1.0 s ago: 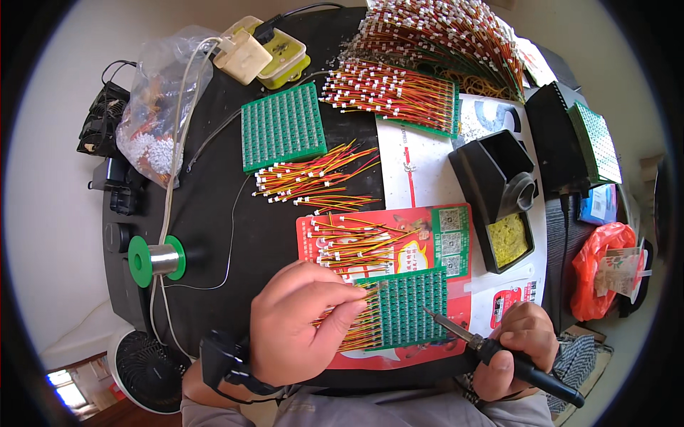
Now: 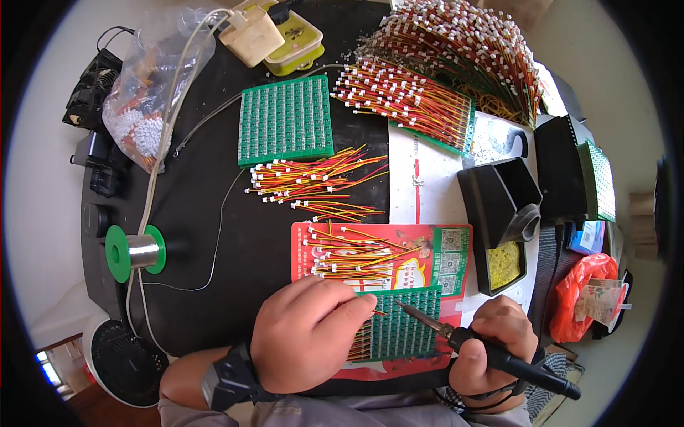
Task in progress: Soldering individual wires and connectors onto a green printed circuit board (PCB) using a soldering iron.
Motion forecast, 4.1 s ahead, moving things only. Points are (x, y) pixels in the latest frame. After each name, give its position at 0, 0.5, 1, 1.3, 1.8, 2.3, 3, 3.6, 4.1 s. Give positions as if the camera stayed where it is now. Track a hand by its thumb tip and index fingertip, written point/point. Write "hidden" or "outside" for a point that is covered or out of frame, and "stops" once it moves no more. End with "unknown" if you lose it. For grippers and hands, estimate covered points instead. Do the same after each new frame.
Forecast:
black-handled soldering iron: (483, 348) (466, 350) (458, 347) (457, 346) (461, 349) (458, 348) (461, 350) (483, 349) (488, 346)
red-yellow wire with white connector: (374, 312) (369, 299) (365, 298) (366, 297) (368, 298) (366, 298) (368, 298) (366, 297) (344, 298)
left hand: (358, 309)/(368, 301) (359, 318)/(368, 305) (348, 320)/(367, 303) (349, 320)/(368, 302) (350, 321)/(370, 303) (355, 322)/(367, 306) (352, 321)/(369, 305) (353, 320)/(369, 305) (338, 233)/(349, 217)
right hand: (449, 342)/(478, 322) (434, 353)/(462, 330) (429, 350)/(457, 326) (427, 349)/(456, 326) (432, 351)/(461, 330) (430, 349)/(458, 328) (434, 346)/(459, 329) (465, 353)/(486, 329) (475, 347)/(492, 326)

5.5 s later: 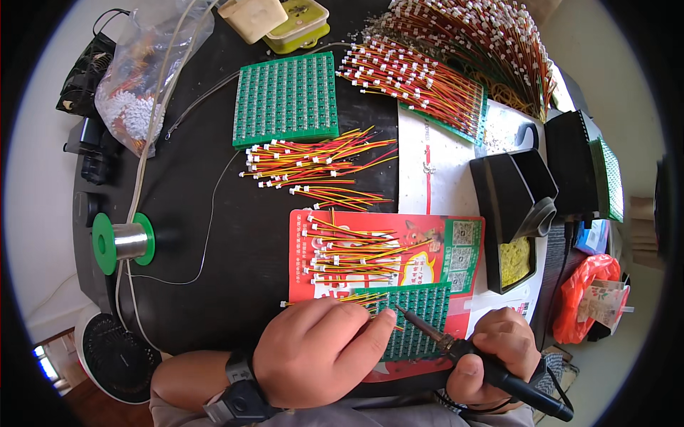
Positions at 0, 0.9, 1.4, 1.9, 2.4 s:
red-yellow wire with white connector: (374, 317) (369, 301) stops
left hand: (363, 331)/(381, 319) (351, 325)/(373, 305) (363, 325)/(373, 307) (366, 325)/(371, 312) (352, 328)/(372, 309)
right hand: (454, 362)/(479, 342) (442, 357)/(469, 336) stops

